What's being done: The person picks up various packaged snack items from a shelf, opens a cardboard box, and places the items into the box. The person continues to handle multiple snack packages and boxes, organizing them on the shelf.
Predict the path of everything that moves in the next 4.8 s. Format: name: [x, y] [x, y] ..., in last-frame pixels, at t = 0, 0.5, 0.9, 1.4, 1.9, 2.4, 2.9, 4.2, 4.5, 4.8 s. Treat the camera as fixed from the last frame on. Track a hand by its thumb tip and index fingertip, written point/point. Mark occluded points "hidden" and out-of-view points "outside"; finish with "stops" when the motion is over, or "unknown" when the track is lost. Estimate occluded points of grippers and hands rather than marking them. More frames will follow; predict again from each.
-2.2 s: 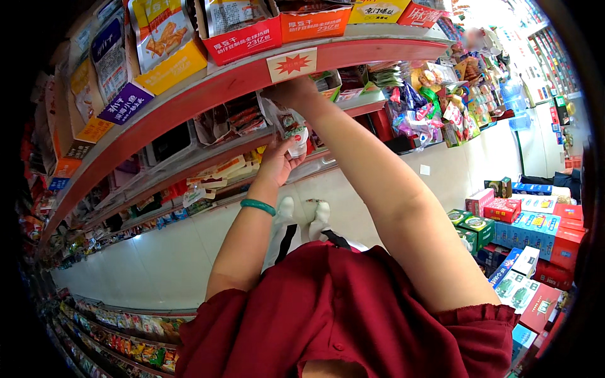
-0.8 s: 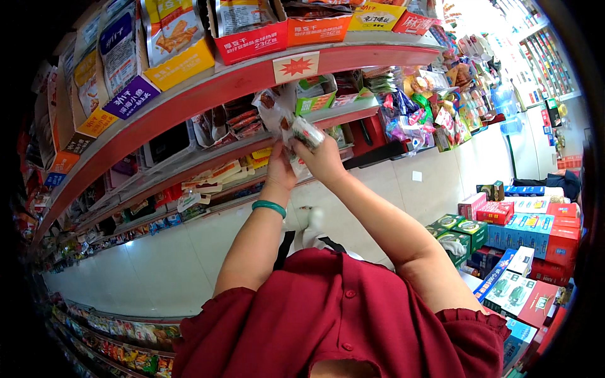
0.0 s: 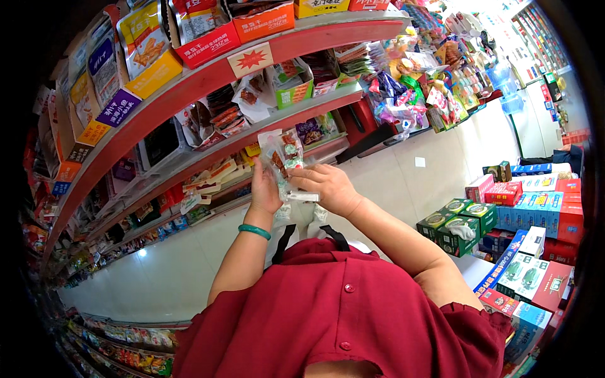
bunch of clear and white snack packets: [283, 159] [275, 197] [268, 211] [261, 234] [252, 242] [249, 244] [256, 229] [255, 228] [248, 230] [228, 239]
single clear and white snack packet: [302, 196] [295, 237] [315, 202] [266, 226] hidden hidden hidden hidden hidden hidden
left hand: [256, 157]/[283, 150] [276, 197]/[281, 192] [266, 207]/[272, 199] [254, 228]/[265, 219] [242, 233]/[257, 222] [245, 229]/[253, 215] [257, 225]/[261, 213] [256, 229]/[260, 217] [246, 231]/[249, 220] [229, 240]/[230, 230]
right hand: [307, 190]/[295, 181] [306, 230]/[293, 226] [310, 207]/[306, 198] [281, 247]/[262, 243] [273, 262]/[253, 257] [268, 266]/[242, 241] [265, 230]/[251, 204] [246, 217]/[246, 196] [245, 226]/[248, 200] [244, 248]/[236, 227]

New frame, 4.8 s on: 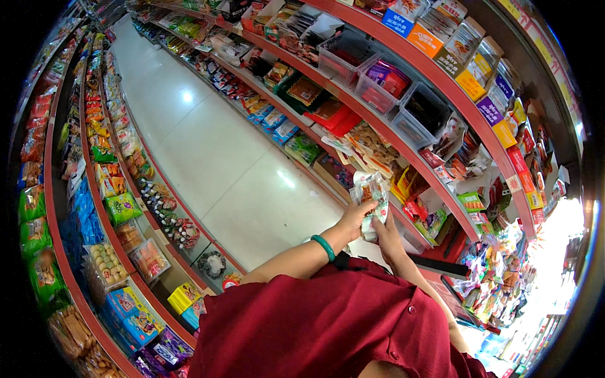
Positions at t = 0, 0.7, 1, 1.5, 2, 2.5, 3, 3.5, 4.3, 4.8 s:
bunch of clear and white snack packets: [371, 201] [364, 197] [365, 205] [341, 221] [321, 239] [324, 257] [325, 261] [357, 233] [388, 216] [388, 217]
small clear snack packet: hidden hidden hidden hidden [348, 242] [348, 242] [349, 242] [376, 221] hidden hidden
left hand: [376, 203]/[379, 200] [372, 195]/[373, 192] [371, 204]/[372, 201] [340, 214]/[342, 213] [324, 238]/[322, 237] [328, 256]/[324, 258] [330, 261]/[326, 264] [358, 233]/[357, 231] [392, 217]/[389, 216] [392, 216]/[390, 218]
right hand: [373, 219]/[380, 203] [370, 222]/[375, 211] [372, 228]/[369, 233] [362, 253]/[361, 257] [367, 262]/[367, 264] [348, 261]/[352, 257] [345, 255]/[348, 252] [369, 245]/[374, 226] [417, 212]/[417, 214] [424, 218]/[424, 217]

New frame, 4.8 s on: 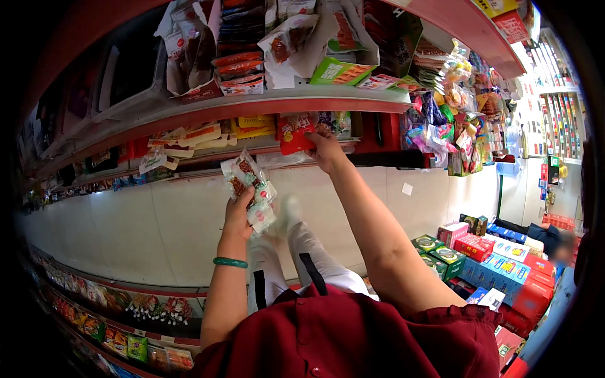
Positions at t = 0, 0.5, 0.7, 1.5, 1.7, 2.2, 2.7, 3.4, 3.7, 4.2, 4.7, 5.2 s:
bunch of clear and white snack packets: [250, 189] [262, 185] [272, 175] [291, 143] [289, 142] [288, 203] [282, 213] [247, 238] [247, 245] [238, 243] [244, 243] [245, 244]
red snack pouch: [297, 133] [317, 144] [334, 172] [346, 213] [347, 212] [352, 179] [382, 137] [369, 140] [383, 136] [414, 128] [460, 98] [419, 51]
left hand: [251, 187]/[257, 184] [262, 183]/[267, 180] [274, 172]/[276, 169] [298, 127]/[293, 130] [295, 123]/[288, 127] [288, 201]/[291, 198] [283, 213]/[286, 204] [248, 242]/[250, 229] [249, 249]/[250, 235] stops
right hand: [307, 133]/[307, 130] [330, 146]/[331, 148] [347, 175]/[349, 179] [355, 218]/[355, 221] [357, 218]/[358, 222] [364, 191]/[366, 194] [403, 147]/[403, 148] [393, 144]/[392, 146] [404, 145]/[402, 147] [431, 139]/[429, 139] [470, 111]/[467, 108] [439, 41]/[435, 41]

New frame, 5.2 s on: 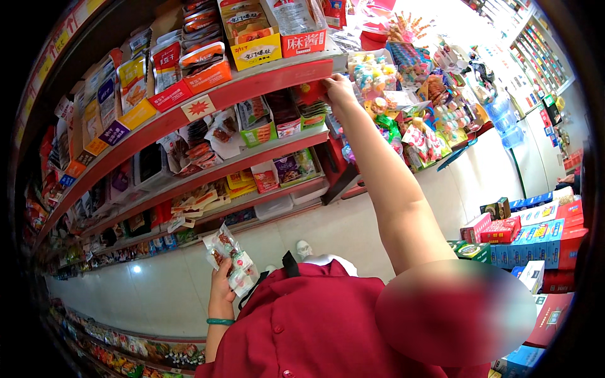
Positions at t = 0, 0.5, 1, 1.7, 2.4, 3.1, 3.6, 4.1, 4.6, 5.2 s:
bunch of clear and white snack packets: [232, 259] [234, 262] [232, 259] [248, 240] [237, 227] [238, 232] [245, 225] [248, 224] [245, 231] [261, 229]
second red snack pouch: [266, 180] [266, 180] [266, 180] [266, 180] [266, 180] [255, 185] [266, 192] [293, 192] [285, 187] hidden
red and white cardboard display box: [265, 171] [265, 171] [265, 171] [265, 171] [265, 171] [265, 171] [265, 171] [265, 171] [262, 181] [251, 205]
left hand: [230, 260]/[234, 253] [229, 261]/[237, 258] [228, 258]/[235, 253] [246, 238]/[252, 236] [234, 225]/[241, 222] [237, 232]/[242, 228] [243, 223]/[250, 221] [248, 223]/[254, 220] [243, 230]/[247, 227] [259, 227]/[268, 226]
right hand: [320, 75]/[320, 75] [312, 71]/[320, 65] [343, 91]/[341, 92] [254, 237]/[251, 227] [268, 195]/[268, 196] [251, 173]/[253, 170] [277, 185]/[274, 180] [293, 183]/[295, 182] [280, 175]/[293, 174] [289, 219]/[297, 220]

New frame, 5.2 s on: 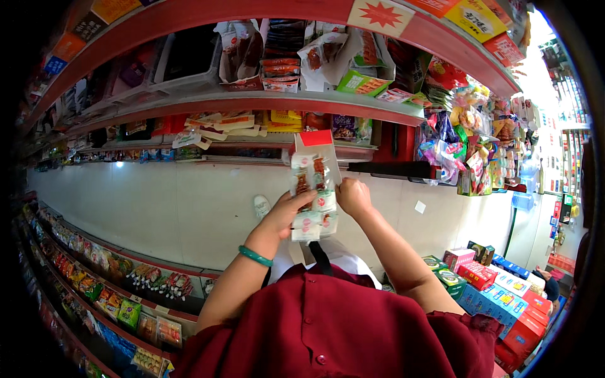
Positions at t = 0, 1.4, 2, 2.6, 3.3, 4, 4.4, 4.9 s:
bunch of clear and white snack packets: [313, 194] [314, 181] [306, 188] [312, 179] [305, 178] [275, 192] [246, 186] [219, 196]
second red snack pouch: hidden [326, 226] [332, 234] [336, 227] [336, 229] [300, 239] [279, 220] [398, 162]
red and white cardboard display box: [316, 163] [312, 174] [306, 182] [309, 172] [309, 172] [272, 186] [242, 178] [217, 187]
left hand: [313, 192]/[320, 192] [314, 195]/[300, 171] [311, 221]/[304, 198] [304, 211]/[305, 194] [289, 201]/[272, 185] [257, 189]/[256, 178] [228, 197]/[231, 184] [202, 209]/[209, 191]
right hand: [336, 187]/[342, 190] [331, 205]/[337, 206] [329, 209]/[337, 209] [332, 203]/[339, 203] [334, 199]/[349, 200] [298, 203]/[313, 201] [288, 219]/[300, 210] [409, 163]/[409, 156]

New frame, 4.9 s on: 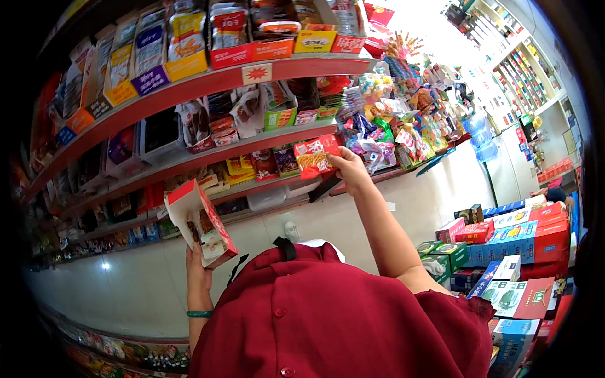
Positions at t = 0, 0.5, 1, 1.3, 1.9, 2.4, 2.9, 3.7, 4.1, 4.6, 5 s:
bunch of clear and white snack packets: [205, 232] [210, 223] [210, 229] [210, 231] [209, 226] [229, 208] [234, 209] [234, 205] [235, 204] [233, 197] [237, 187]
second red snack pouch: [318, 156] [351, 108] [341, 84] [324, 87] [331, 85] stops
red and white cardboard display box: [201, 224] [206, 209] [206, 215] [206, 216] [204, 213] [220, 201] [229, 201] [230, 199] [230, 198] [230, 191] [235, 179]
left hand: [194, 242]/[197, 233] [199, 229]/[204, 220] [202, 235]/[205, 227] [201, 238]/[205, 229] [199, 234]/[202, 224] [217, 219]/[219, 213] [226, 219]/[226, 214] [227, 216]/[224, 214] [226, 216]/[224, 212] [225, 207]/[224, 205] [229, 192]/[228, 191]
right hand: [328, 154]/[327, 151] [356, 118]/[356, 114] [341, 86]/[343, 83] [327, 80]/[329, 77] [304, 99]/[303, 98] [253, 102]/[247, 81] [237, 94]/[233, 80] [245, 110]/[234, 90] [244, 111]/[235, 98] [249, 97]/[244, 91] [259, 95]/[252, 87]

